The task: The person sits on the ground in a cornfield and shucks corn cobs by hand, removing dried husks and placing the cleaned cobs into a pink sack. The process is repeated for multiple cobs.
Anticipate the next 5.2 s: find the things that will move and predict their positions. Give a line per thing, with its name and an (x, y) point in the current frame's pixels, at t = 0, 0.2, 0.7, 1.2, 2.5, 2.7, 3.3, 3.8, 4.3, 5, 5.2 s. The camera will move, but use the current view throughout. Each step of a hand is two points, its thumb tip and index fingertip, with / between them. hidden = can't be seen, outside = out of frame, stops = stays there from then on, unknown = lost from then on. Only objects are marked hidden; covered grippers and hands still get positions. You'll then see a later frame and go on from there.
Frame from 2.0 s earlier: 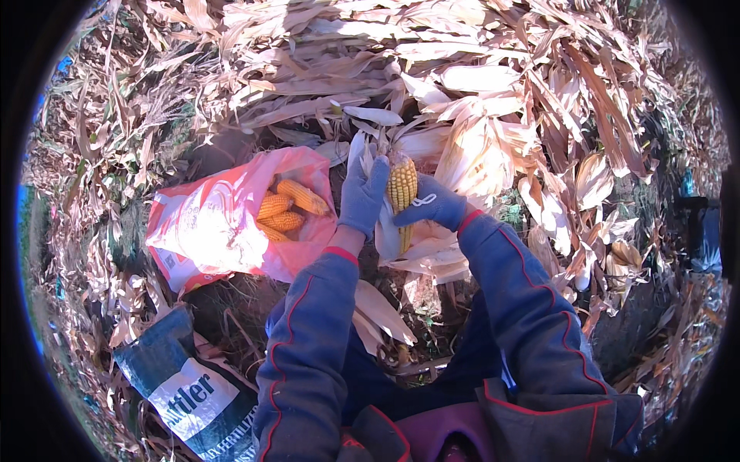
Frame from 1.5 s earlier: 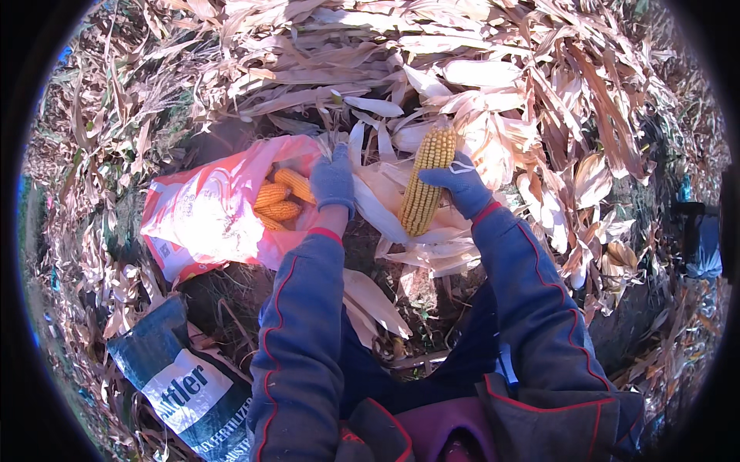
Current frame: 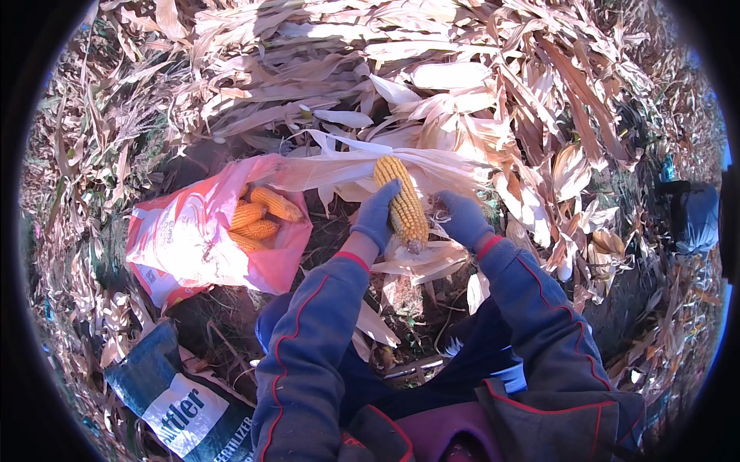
large yellow corn cob: (401, 202) (404, 199) (447, 172) (644, 156) (494, 246) (502, 229) (383, 206) (371, 211) (364, 211) (352, 215) (357, 211)
bunch of dried corn husks: (370, 169) (385, 150) (449, 120) (697, 210) (538, 219) stops
single pale husk leaf: hidden hidden hidden hidden hidden hidden (393, 162) (299, 115) (299, 118) (279, 104) (289, 103)
left hand: (394, 181)/(404, 182) (400, 183)/(404, 181) (393, 178)/(399, 182) (357, 183)/(365, 187) (363, 208)/(364, 207) (370, 214)/(369, 211) (357, 186)/(347, 172) (314, 173)/(318, 188) (295, 166)/(300, 187) (286, 158)/(292, 186) (285, 154)/(286, 184)
right hand: (431, 217)/(433, 202) (421, 206)/(406, 207) (449, 177)/(436, 179) (617, 158)/(645, 162) (489, 250)/(485, 254) (498, 255)/(499, 246) (408, 247)/(398, 209) (404, 248)/(399, 208) (397, 241)/(400, 201) (377, 263)/(379, 224) (390, 249)/(391, 203)

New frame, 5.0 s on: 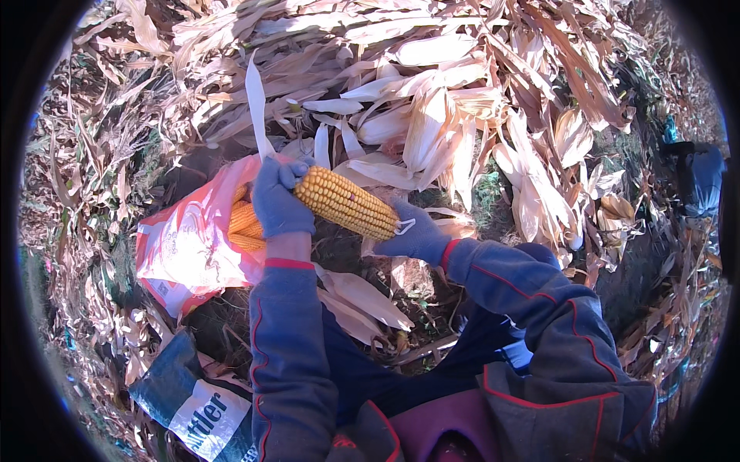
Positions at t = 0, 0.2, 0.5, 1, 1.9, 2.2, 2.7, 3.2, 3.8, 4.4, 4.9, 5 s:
large yellow corn cob: (346, 203) (350, 199) (354, 204) (361, 198) (358, 180) (355, 192) (410, 152) (357, 174) (331, 203) (279, 201) (291, 220) (291, 220)
single pale husk leaf: (257, 104) (267, 101) (240, 120) (226, 149) (237, 173) (211, 190) hidden hidden hidden hidden hidden hidden
left hand: (272, 156)/(281, 182) (270, 152)/(274, 182) (270, 158)/(272, 186) (268, 155)/(279, 172) (249, 156)/(275, 161) (249, 161)/(258, 184) (350, 191)/(341, 197) (360, 165)/(367, 167) (326, 186)/(330, 186) (270, 192)/(274, 191) (293, 240)/(280, 228) (293, 263)/(285, 247)
right hand: (378, 249)/(376, 210) (389, 234)/(385, 187) (384, 251)/(376, 207) (401, 231)/(395, 183) (396, 218)/(399, 165) (390, 237)/(380, 187) (420, 170)/(411, 173) (383, 215)/(388, 168) (446, 137)/(445, 133) (414, 153)/(422, 150) (377, 202)/(387, 198) (360, 200)/(367, 195)

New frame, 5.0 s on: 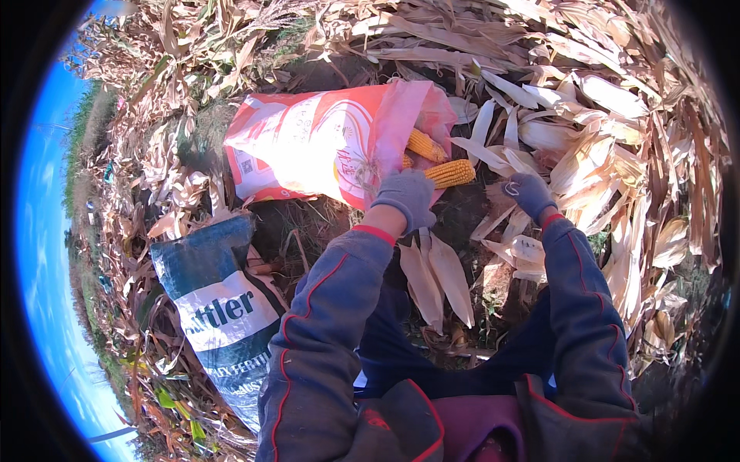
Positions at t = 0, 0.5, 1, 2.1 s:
large yellow corn cob: (444, 176) (444, 176) (444, 176) (526, 152)
pink woven sack: (338, 146) (338, 146) (338, 146) (374, 149)
left hand: (426, 211)/(424, 191) (401, 168)/(371, 117) (405, 159)/(363, 115) (351, 118)/(339, 107)
right hand: (504, 188)/(510, 186) (466, 195)/(474, 179) (456, 195)/(463, 180) (536, 160)/(535, 157)

